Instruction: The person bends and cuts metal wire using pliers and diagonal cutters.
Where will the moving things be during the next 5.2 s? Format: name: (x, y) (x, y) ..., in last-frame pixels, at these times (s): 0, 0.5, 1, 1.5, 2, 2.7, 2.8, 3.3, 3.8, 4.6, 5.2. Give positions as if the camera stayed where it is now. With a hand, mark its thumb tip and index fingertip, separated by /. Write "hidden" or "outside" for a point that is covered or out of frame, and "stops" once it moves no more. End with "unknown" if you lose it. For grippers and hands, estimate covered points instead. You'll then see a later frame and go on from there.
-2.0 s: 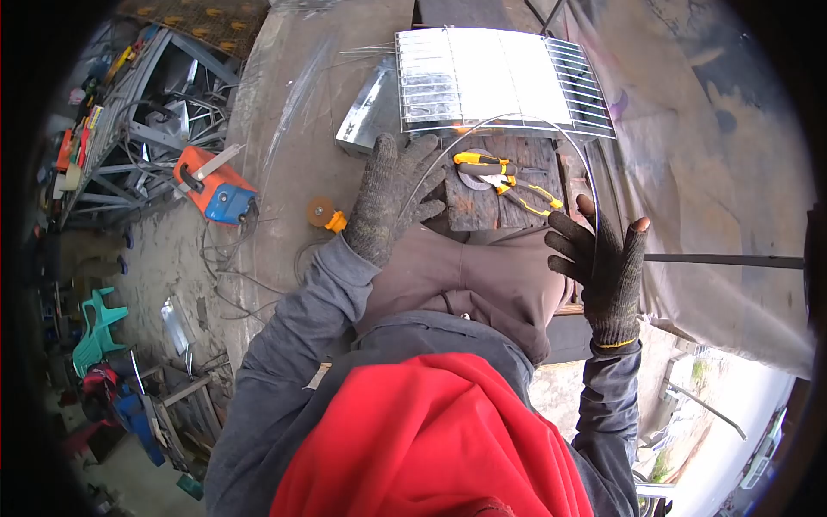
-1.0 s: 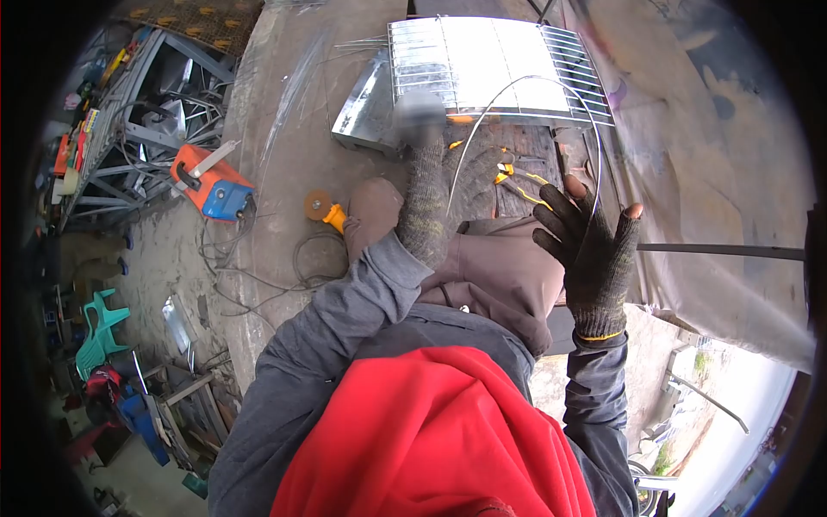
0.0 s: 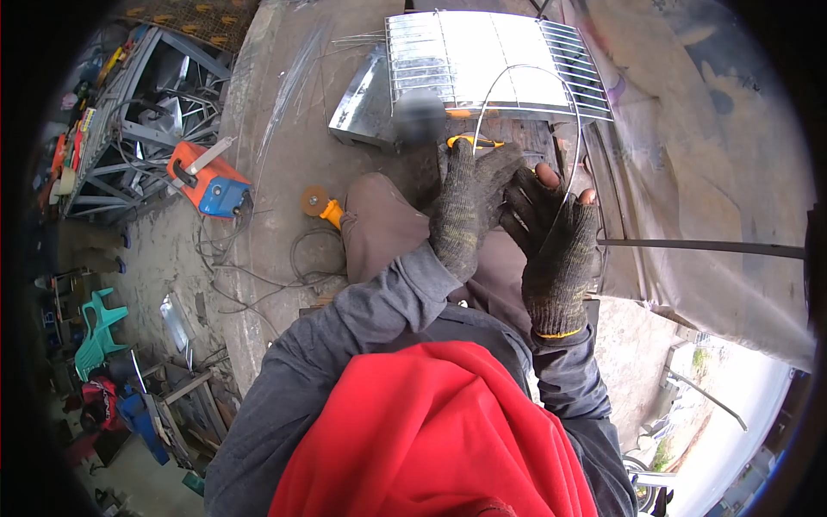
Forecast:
bent metal wire: (526, 66) (529, 65) (550, 76) (505, 94) (449, 135) (442, 132) (442, 130) (450, 123) (458, 134) (469, 146) (476, 141)
left hand: (452, 147)/(511, 152) (507, 177)/(517, 157) (495, 167)/(530, 160) (419, 155)/(468, 170) (403, 129)/(486, 127) (354, 125)/(452, 117) (382, 117)/(470, 120) (413, 107)/(483, 109) (441, 146)/(492, 129) (441, 122)/(494, 133) (452, 146)/(485, 136)
right hand: (596, 194)/(538, 171) (583, 198)/(534, 172) (572, 205)/(537, 179) (573, 210)/(559, 197) (531, 219)/(516, 210) (531, 208)/(517, 202) (532, 206)/(517, 200) (543, 197)/(532, 179) (543, 195)/(542, 171) (573, 185)/(563, 156) (480, 225)/(510, 137)

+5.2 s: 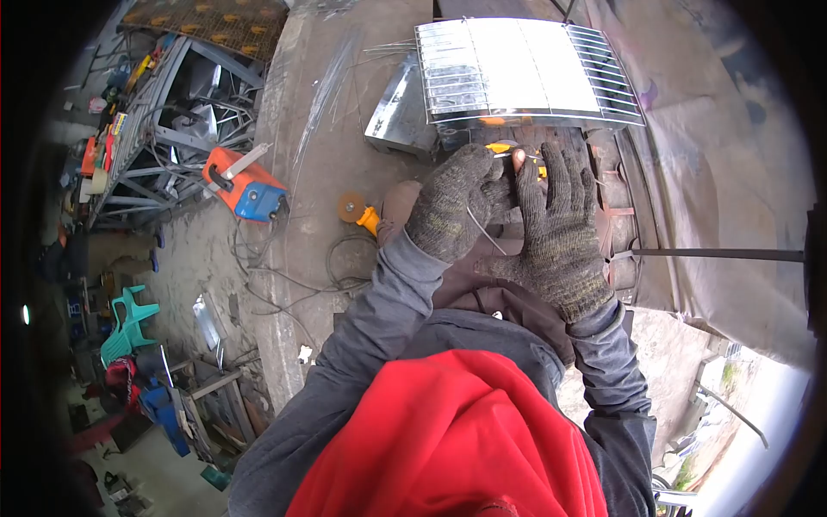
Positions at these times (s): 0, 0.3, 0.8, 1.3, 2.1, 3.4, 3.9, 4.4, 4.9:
bent metal wire: (496, 155) (502, 155) (486, 187) (477, 188) (472, 162) (442, 167) (461, 163) (480, 148) (544, 144)
left hand: (473, 160)/(506, 149) (492, 172)/(504, 146) (549, 239)/(532, 163) (545, 245)/(523, 176) (418, 147)/(508, 145) (411, 136)/(452, 164) (426, 137)/(474, 164) (486, 212)/(525, 191) (523, 206)/(504, 144)
right hand: (502, 237)/(527, 151) (510, 211)/(543, 136) (501, 223)/(519, 160) (496, 222)/(518, 169) (512, 216)/(537, 157) (490, 227)/(503, 222) (491, 236)/(507, 221) (489, 239)/(514, 185) (577, 204)/(563, 195)

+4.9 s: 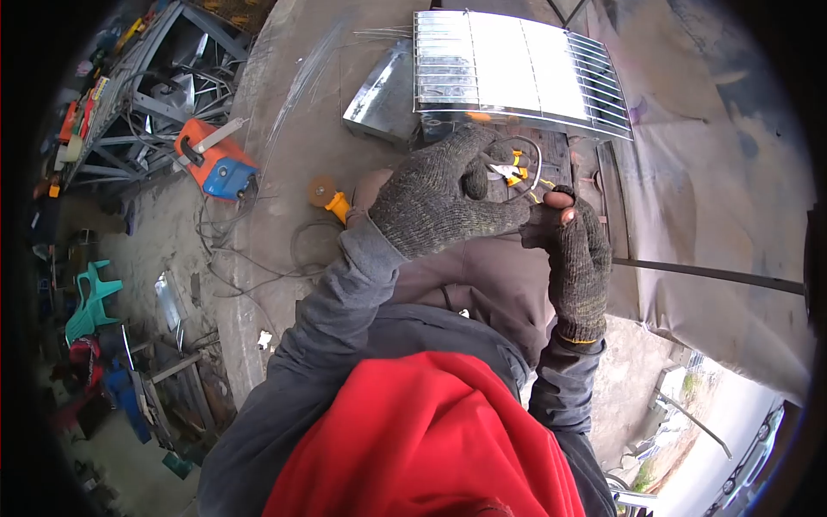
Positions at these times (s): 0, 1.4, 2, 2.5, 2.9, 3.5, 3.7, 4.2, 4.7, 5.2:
bent metal wire: (536, 147) (439, 146) (478, 176) (488, 198) (476, 218) (468, 228) (467, 232) (465, 231) (462, 229) (449, 146)
large yellow and black pliers: (523, 181) (506, 224) (514, 237) (514, 249) (494, 270) (480, 278) (478, 281) (475, 278) (478, 271) (514, 250)
left hand: (507, 208)/(494, 142) (416, 178)/(436, 183) (437, 211)/(469, 192) (449, 234)/(474, 212) (459, 250)/(475, 233) (477, 263)/(466, 225) (477, 265)/(467, 226) (474, 264)/(463, 227) (473, 258)/(465, 224) (405, 178)/(417, 192)
right hand: (562, 212)/(548, 201) (512, 240)/(514, 250) (513, 277)/(509, 267) (511, 290)/(507, 275) (484, 309)/(476, 286) (468, 314)/(466, 297) (467, 316)/(466, 299) (468, 312)/(468, 292) (470, 308)/(469, 291) (507, 296)/(499, 270)

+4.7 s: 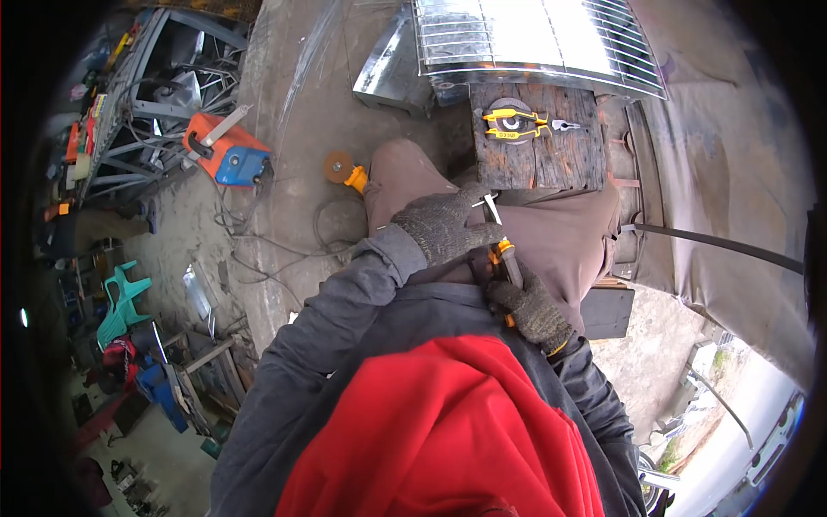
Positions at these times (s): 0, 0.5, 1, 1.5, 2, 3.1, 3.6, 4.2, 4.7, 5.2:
bent metal wire: (483, 202) (459, 111) (418, 64) (420, 61) (433, 82) (466, 112) (477, 120) (478, 188) (518, 90) (542, 101)
large yellow and black pliers: (503, 248) (541, 225) (546, 153) (543, 165) (553, 161) (562, 164) stops
left hand: (497, 233)/(487, 195) (411, 151)/(427, 164) (374, 113)/(390, 155) (374, 114)/(402, 130) (396, 108)/(469, 112) (422, 87)/(472, 124) (444, 76)/(486, 142) (441, 80)/(470, 132) (483, 161)/(518, 164) (492, 170)/(514, 144)
right hand: (495, 287)/(494, 268) (535, 276)/(526, 245) (561, 176)/(571, 144) (556, 194)/(563, 151) (572, 178)/(579, 146) (498, 212)/(472, 201) (467, 251)/(465, 208) (457, 229)/(453, 198) (501, 199)/(477, 203) (573, 180)/(562, 166)

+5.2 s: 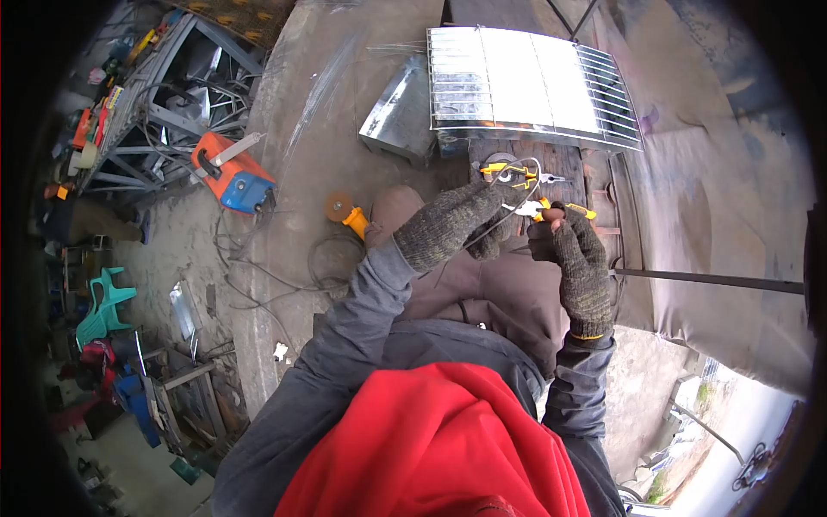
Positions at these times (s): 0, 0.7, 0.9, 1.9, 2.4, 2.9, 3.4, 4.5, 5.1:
bent metal wire: (534, 160) (500, 161) (486, 156) (492, 222) (491, 224) (487, 245) (485, 252) (488, 181) (503, 225)
large yellow and black pliers: (545, 211) (543, 219) (536, 230) (521, 264) (520, 268) (504, 287) (499, 293) (515, 274) (528, 278)
left hand: (489, 217)/(508, 195) (475, 219)/(486, 210) (464, 197)/(459, 236) (468, 245)/(486, 231) (469, 250)/(485, 234) (489, 273)/(485, 253) (495, 277)/(484, 259) (461, 210)/(475, 208) (477, 237)/(491, 235)
right hand: (557, 226)/(547, 215) (555, 234)/(559, 210) (547, 253)/(551, 246) (524, 296)/(524, 297) (521, 294)/(521, 291) (493, 322)/(488, 311) (491, 321)/(494, 304) (503, 310)/(502, 305) (521, 315)/(518, 296)

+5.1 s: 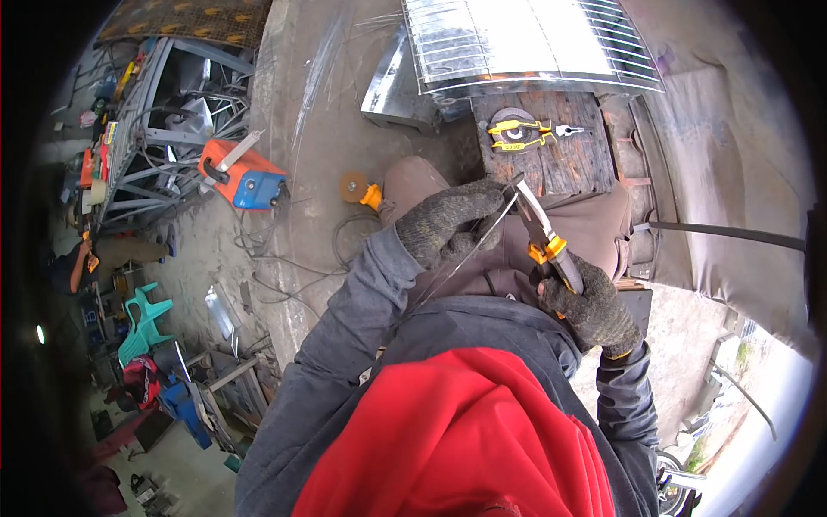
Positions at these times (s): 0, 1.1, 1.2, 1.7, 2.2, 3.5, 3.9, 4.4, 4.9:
bent metal wire: (514, 189) (513, 209) (510, 212) (502, 216) (501, 191) (419, 97) (407, 120) (416, 122) (427, 131)
large yellow and black pliers: (548, 248) (533, 260) (530, 262) (521, 262) (526, 260) (561, 169) stops
left hand: (486, 206)/(503, 202) (522, 238)/(516, 233) (509, 238)/(498, 221) (489, 231)/(491, 222) (481, 213)/(482, 201) (402, 140)/(432, 139) (381, 122)/(442, 113) (387, 106)/(436, 139) (400, 113)/(440, 151)
right hand: (544, 291)/(540, 268) (526, 293)/(520, 286) (523, 290)/(519, 279) (515, 289)/(514, 277) (523, 297)/(519, 293) (465, 228)/(488, 169) (467, 226)/(470, 185) (462, 245)/(458, 210) (464, 243)/(463, 200)

